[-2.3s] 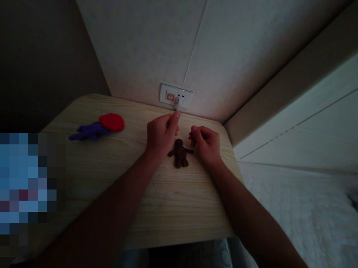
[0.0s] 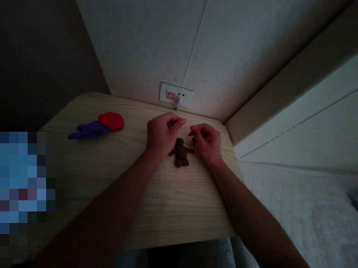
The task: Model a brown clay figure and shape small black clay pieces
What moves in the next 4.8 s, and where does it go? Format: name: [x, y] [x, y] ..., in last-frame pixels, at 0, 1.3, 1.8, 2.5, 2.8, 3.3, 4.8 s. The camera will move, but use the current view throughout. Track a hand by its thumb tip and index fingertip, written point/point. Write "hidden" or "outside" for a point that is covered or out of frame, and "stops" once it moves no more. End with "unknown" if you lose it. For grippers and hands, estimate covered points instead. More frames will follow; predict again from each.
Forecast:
left hand: [184, 119]/[182, 124] [190, 123]/[191, 128] [190, 123]/[189, 129] [187, 125]/[187, 131] [187, 124]/[186, 131] [187, 125]/[187, 132] [173, 110]/[174, 114]
right hand: [192, 124]/[191, 133] [189, 128]/[192, 127] [188, 128]/[190, 128] [189, 128]/[191, 130] [189, 128]/[191, 131] [190, 129]/[190, 129] [200, 122]/[196, 134]

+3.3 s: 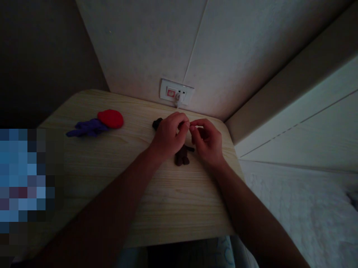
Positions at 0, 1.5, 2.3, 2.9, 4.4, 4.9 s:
left hand: [188, 123]/[187, 130] [173, 108]/[174, 112] [176, 113]/[179, 112] [184, 113]/[180, 120] [188, 120]/[184, 120] [176, 111]/[181, 119]
right hand: [190, 127]/[190, 127] [201, 120]/[197, 132] [201, 120]/[197, 132] [189, 127]/[194, 128] [189, 127]/[194, 129] [202, 119]/[195, 136]

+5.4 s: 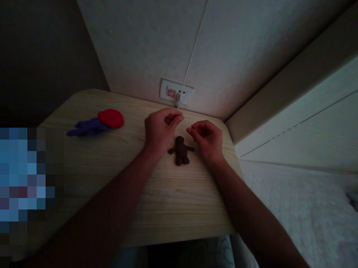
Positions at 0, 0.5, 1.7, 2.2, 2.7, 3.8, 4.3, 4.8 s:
brown clay figure: [181, 150] [181, 150] [181, 150] [181, 150] [181, 150] [181, 151] [183, 146] [186, 143]
left hand: [182, 116]/[183, 117] [185, 117]/[181, 119] [179, 117]/[180, 111] [183, 115]/[182, 117] [178, 107]/[180, 120] unknown
right hand: [187, 128]/[192, 128] [189, 126]/[189, 128] [191, 126]/[188, 122] [191, 123]/[189, 129] [191, 123]/[190, 131] [179, 137]/[179, 129] [183, 135]/[184, 124] [187, 132]/[190, 120]

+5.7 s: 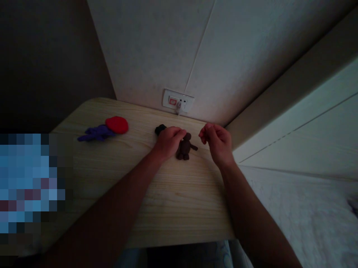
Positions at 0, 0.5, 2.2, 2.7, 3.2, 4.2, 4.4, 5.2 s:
right hand: [206, 122]/[202, 132] [203, 137]/[202, 136] [197, 144]/[195, 146] [196, 144]/[196, 144] stops

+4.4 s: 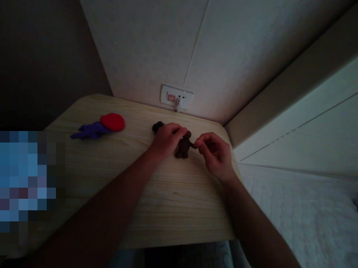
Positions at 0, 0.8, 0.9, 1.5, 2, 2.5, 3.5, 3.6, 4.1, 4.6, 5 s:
right hand: [196, 140]/[198, 145] [196, 140]/[197, 142] [194, 141]/[196, 143] [200, 139]/[198, 153] [192, 143]/[197, 143] [192, 143]/[193, 142] [189, 149]/[195, 144] [189, 150]/[195, 144] [189, 148]/[194, 148] [194, 143]/[195, 140] [195, 142]/[195, 139]

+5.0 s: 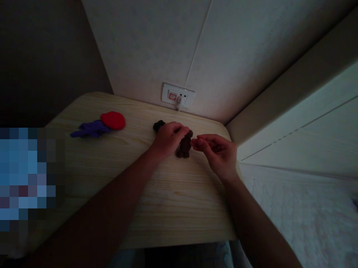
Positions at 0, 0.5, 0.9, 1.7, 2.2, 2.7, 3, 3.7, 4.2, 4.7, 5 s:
right hand: [197, 141]/[197, 138] [200, 140]/[201, 140] [199, 141]/[201, 138] [202, 136]/[203, 136] [201, 138]/[202, 134] [196, 142]/[199, 139] [194, 145]/[197, 140] [196, 143]/[198, 145] [194, 146]/[200, 145] [193, 147]/[200, 146] [202, 138]/[197, 145]

